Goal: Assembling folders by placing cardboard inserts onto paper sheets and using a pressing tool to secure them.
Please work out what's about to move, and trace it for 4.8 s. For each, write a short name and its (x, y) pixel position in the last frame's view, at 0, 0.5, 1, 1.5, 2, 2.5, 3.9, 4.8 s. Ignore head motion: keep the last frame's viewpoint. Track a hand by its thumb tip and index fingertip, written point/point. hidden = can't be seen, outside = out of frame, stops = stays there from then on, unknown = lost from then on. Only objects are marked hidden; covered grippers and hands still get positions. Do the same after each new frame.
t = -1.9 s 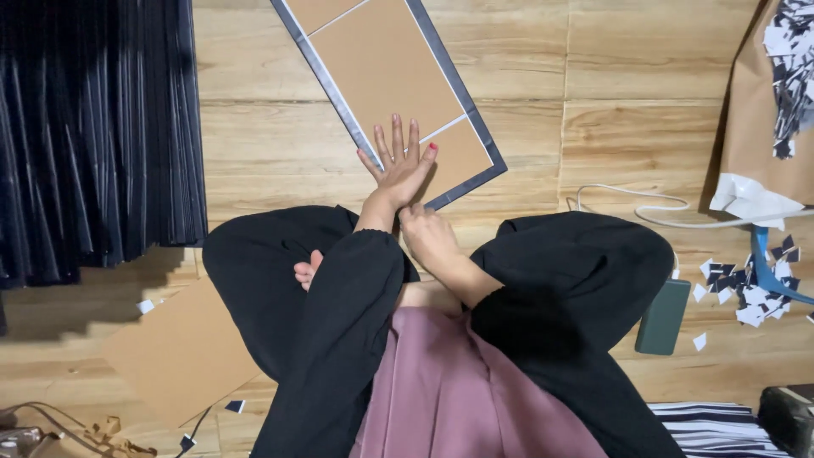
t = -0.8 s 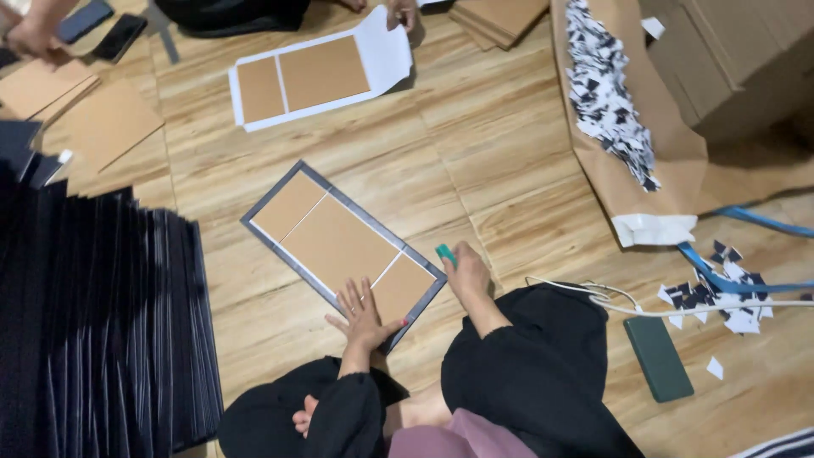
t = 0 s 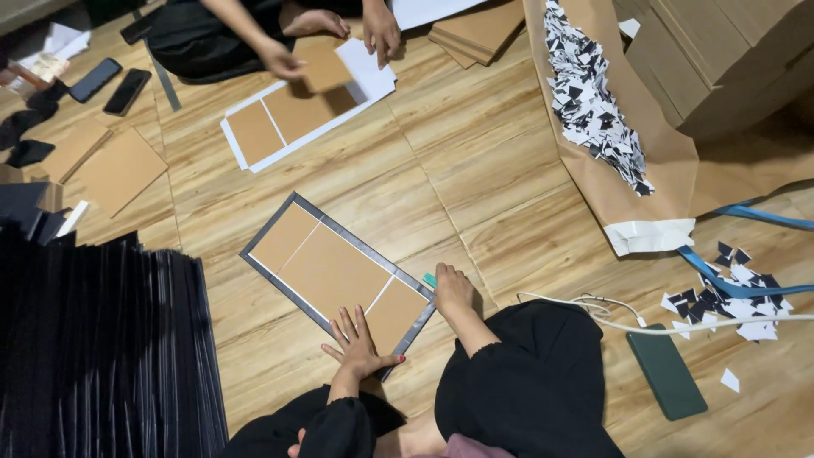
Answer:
green pressing tool: (431, 280) (428, 277) (422, 274) (411, 273) (406, 289) (408, 299) (413, 321) (431, 293)
left hand: (403, 360)/(357, 309) (402, 356)/(354, 307) (400, 356)/(355, 304) (397, 343)/(344, 311) (367, 319)/(329, 307) (392, 330)/(370, 303) (390, 313)/(372, 290) (403, 339)/(399, 308)
right hand: (442, 291)/(440, 276) (443, 291)/(439, 273) (428, 281)/(430, 274) (420, 277)/(419, 274) (414, 291)/(416, 287) (419, 308)/(419, 299) (424, 325)/(421, 314) (438, 302)/(441, 291)

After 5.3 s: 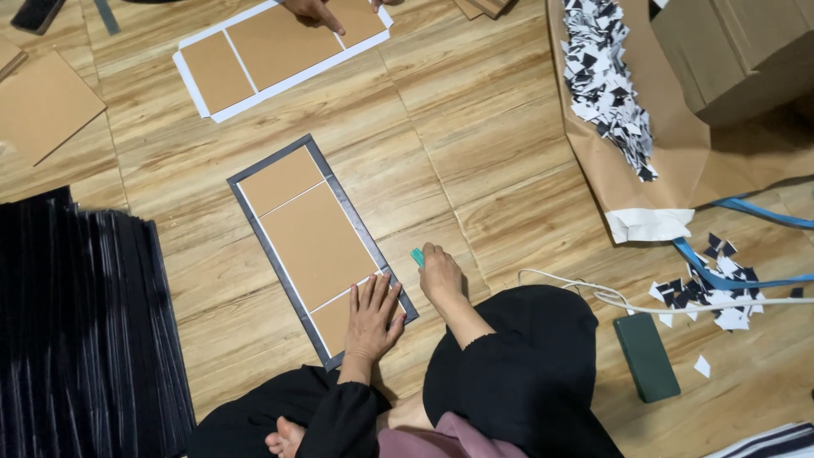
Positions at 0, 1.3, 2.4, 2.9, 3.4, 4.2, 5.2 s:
black folder with cardboard inserts: (320, 246) (317, 246) (319, 245) (323, 245) (321, 245) (340, 241) (295, 310)
green pressing tool: (418, 257) (266, 145) (228, 125) (173, 146) (244, 127) (440, 260) (440, 260)
left hand: (405, 316)/(401, 284) (406, 318)/(393, 282) (398, 308)/(389, 275) (402, 308)/(394, 279) (402, 308)/(391, 274) (368, 311)/(334, 311) (210, 275)/(211, 274)
right hand: (422, 270)/(427, 256) (326, 179)/(322, 167) (299, 153)/(292, 147) (244, 179)/(242, 178) (324, 151)/(318, 146) (418, 271)/(425, 268) (395, 402)/(363, 391)

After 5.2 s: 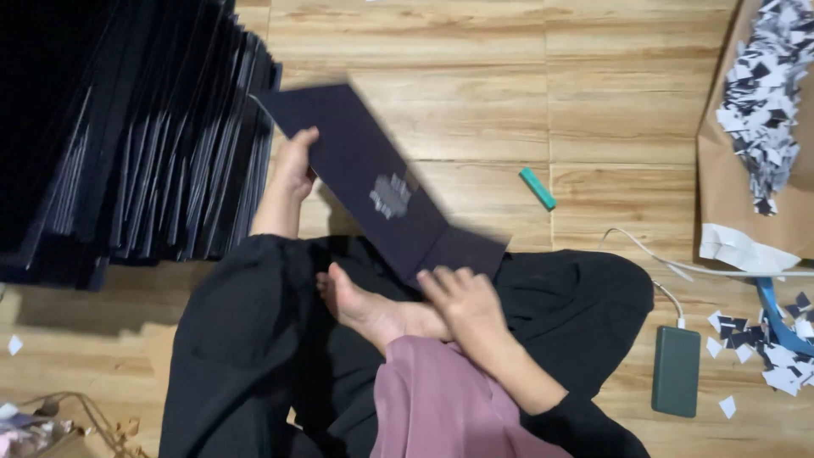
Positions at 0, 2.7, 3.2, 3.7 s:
green pressing tool: (538, 188) (514, 178) (520, 182) (528, 201)
left hand: (316, 128)/(312, 131) (32, 261)/(23, 258) unknown
right hand: (439, 294)/(418, 272) (493, 175)/(511, 163) (496, 185)/(518, 174) (525, 198)/(539, 191)

